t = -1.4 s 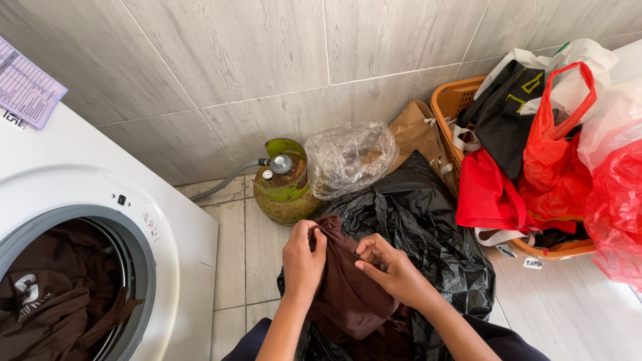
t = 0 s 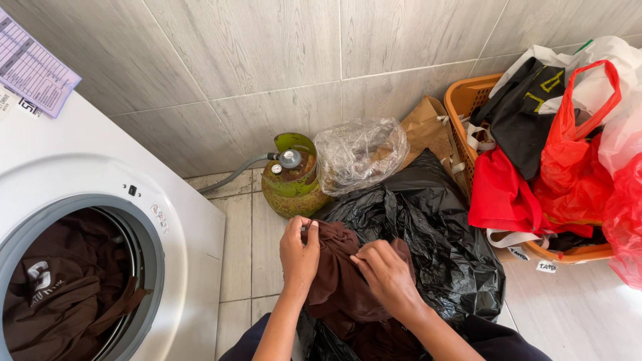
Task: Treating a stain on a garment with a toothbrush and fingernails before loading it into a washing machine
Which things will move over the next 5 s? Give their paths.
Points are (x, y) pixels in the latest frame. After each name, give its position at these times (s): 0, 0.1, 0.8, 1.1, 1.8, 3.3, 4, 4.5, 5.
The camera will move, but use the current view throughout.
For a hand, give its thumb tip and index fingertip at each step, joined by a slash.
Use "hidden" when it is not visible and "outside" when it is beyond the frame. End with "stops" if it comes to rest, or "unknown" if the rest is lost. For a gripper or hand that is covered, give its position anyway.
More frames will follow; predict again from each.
brown garment with white print: (346, 276) (346, 275) (380, 273) (369, 266) (368, 266) (366, 233) (395, 228) (390, 228) (372, 213)
left hand: (315, 224)/(313, 231) (312, 223)/(312, 228) (373, 251)/(373, 242) (342, 231)/(354, 233) (343, 236)/(330, 228) (345, 184)/(342, 169) (374, 264)/(362, 237) (323, 185)/(327, 188) (354, 141)/(354, 137)
right hand: (355, 260)/(358, 256) (361, 256)/(366, 252) (419, 223)/(420, 220) (408, 228)/(413, 222) (404, 224)/(396, 230) (362, 251)/(367, 229) (438, 228)/(422, 225) (463, 216)/(492, 196) (314, 254)/(359, 228)

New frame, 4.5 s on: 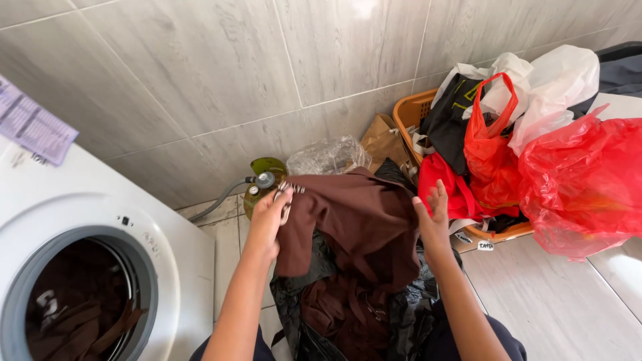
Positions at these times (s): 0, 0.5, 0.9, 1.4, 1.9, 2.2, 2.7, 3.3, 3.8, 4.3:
brown garment with white print: (353, 221) (337, 210) (312, 198) (322, 212) (361, 214) (342, 198) (325, 226) (299, 225) (211, 241) (113, 302)
left hand: (290, 191)/(294, 193) (303, 148)/(304, 145) (258, 126)/(253, 126) (211, 181)/(219, 188) (357, 270)/(349, 260) (329, 218)/(238, 215) (281, 186)/(282, 189) (306, 287)/(249, 233) (194, 276)/(193, 262) (90, 331)/(72, 354)
right hand: (417, 203)/(440, 182) (295, 257)/(334, 229) (296, 239)/(312, 219) (400, 159)/(382, 149) (395, 141)/(382, 130) (407, 138)/(395, 128) (390, 180)/(377, 138) (315, 196)/(319, 180) (241, 240)/(252, 209) (273, 258)/(268, 244)

